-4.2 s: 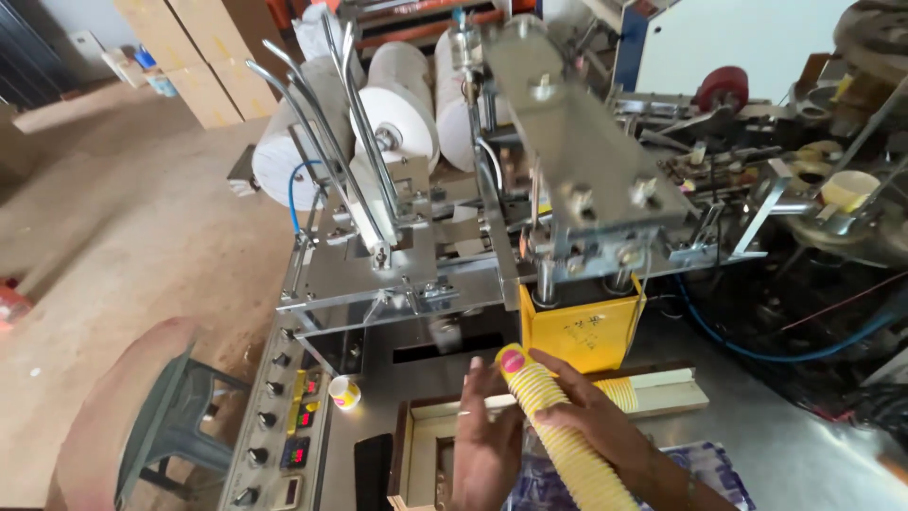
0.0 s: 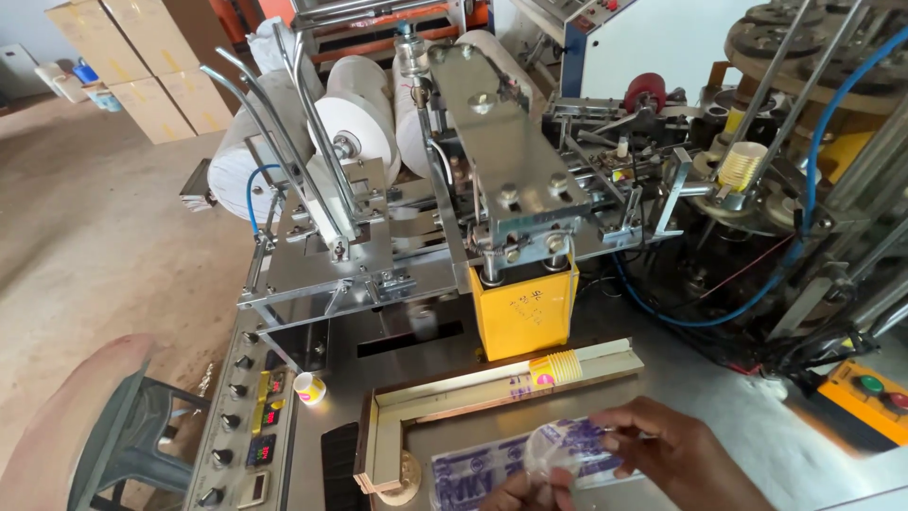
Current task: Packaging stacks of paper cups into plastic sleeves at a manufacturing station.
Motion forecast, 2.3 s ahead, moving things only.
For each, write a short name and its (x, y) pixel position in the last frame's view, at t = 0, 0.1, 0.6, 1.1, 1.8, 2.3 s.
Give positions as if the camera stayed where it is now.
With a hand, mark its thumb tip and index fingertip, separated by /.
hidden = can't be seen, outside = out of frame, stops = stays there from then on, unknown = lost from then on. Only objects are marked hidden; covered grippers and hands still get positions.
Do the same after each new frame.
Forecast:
clear plastic sleeve with purple print: (567, 451) (547, 454) (578, 486) (559, 473) (554, 465) (546, 455)
left hand: (550, 489)/(560, 480) (516, 464)/(543, 459) (569, 473)/(571, 470) (557, 459)/(549, 465) (549, 468)/(541, 460) (527, 454)/(540, 446)
right hand: (609, 450)/(593, 419) (605, 468)/(591, 432) (606, 486)/(583, 487) (573, 449)/(575, 426) (565, 463)/(571, 436) (564, 466)/(556, 435)

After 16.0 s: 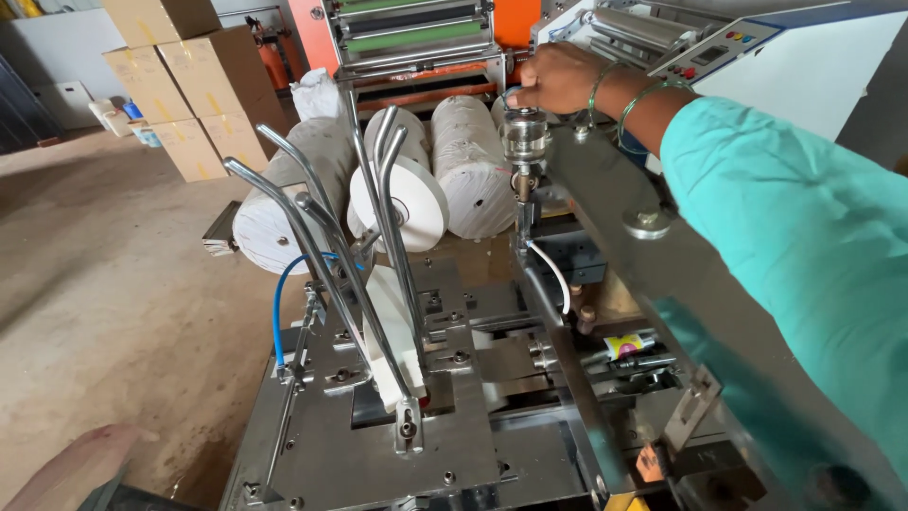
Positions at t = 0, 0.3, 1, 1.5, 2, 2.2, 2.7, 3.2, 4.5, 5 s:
right hand: (511, 104)/(541, 97) (547, 52)/(553, 37) outside outside outside outside outside outside outside outside

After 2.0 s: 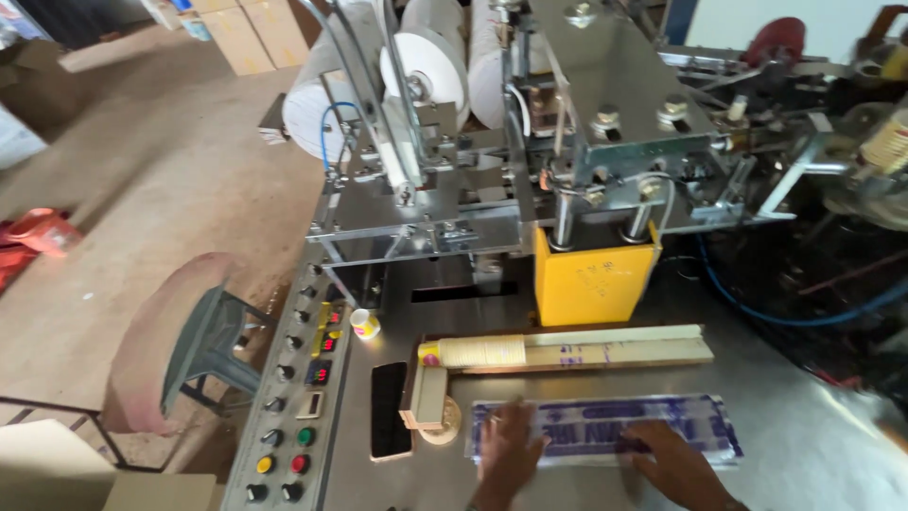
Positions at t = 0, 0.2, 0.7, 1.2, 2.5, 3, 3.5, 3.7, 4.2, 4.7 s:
bundle of purple printed plastic sleeves: (602, 431) (602, 431) (602, 431) (608, 434) (689, 403) (693, 391) (718, 424) (749, 419) (906, 408) hidden
clear plastic sleeve with purple print: hidden hidden hidden hidden (571, 436) (588, 417) (627, 445) (640, 458) (646, 429) (522, 452)
left hand: (545, 441)/(536, 418) (542, 481)/(521, 401) (542, 481)/(524, 400) (542, 479)/(526, 399) (404, 428)/(368, 422) (417, 425)/(360, 414) (641, 447)/(646, 415) (681, 481)/(683, 444) (623, 404)/(621, 403) (537, 409)/(532, 399)
right hand: (634, 463)/(628, 429) (620, 477)/(607, 413) (612, 478)/(594, 395) (603, 432)/(607, 413) (692, 377)/(689, 379) (725, 357)/(702, 354) (748, 393)/(732, 398) (785, 394)/(776, 400) outside/(907, 410) unknown

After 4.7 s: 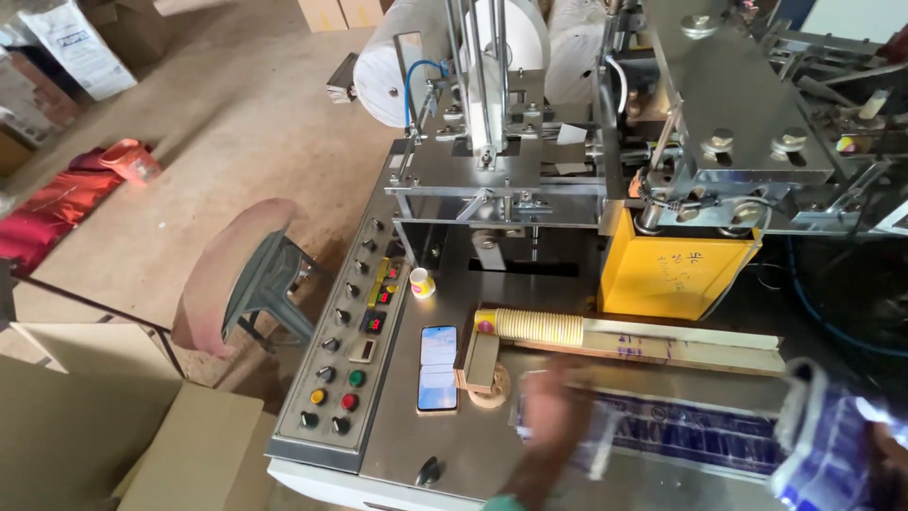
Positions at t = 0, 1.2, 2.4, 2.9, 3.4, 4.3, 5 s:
bundle of purple printed plastic sleeves: hidden (473, 334) (464, 362) stops
clear plastic sleeve with purple print: (570, 423) (488, 413) (483, 430) (538, 434) (656, 417) (710, 455) (717, 465)
black smartphone: (437, 368) (404, 367) (403, 377) (428, 361) stops
left hand: (590, 385)/(586, 375) (400, 393)/(399, 384) (422, 420)/(367, 374) (491, 439)/(491, 426) (531, 395)/(534, 392) (736, 446)/(721, 446) (745, 457)/(727, 435)

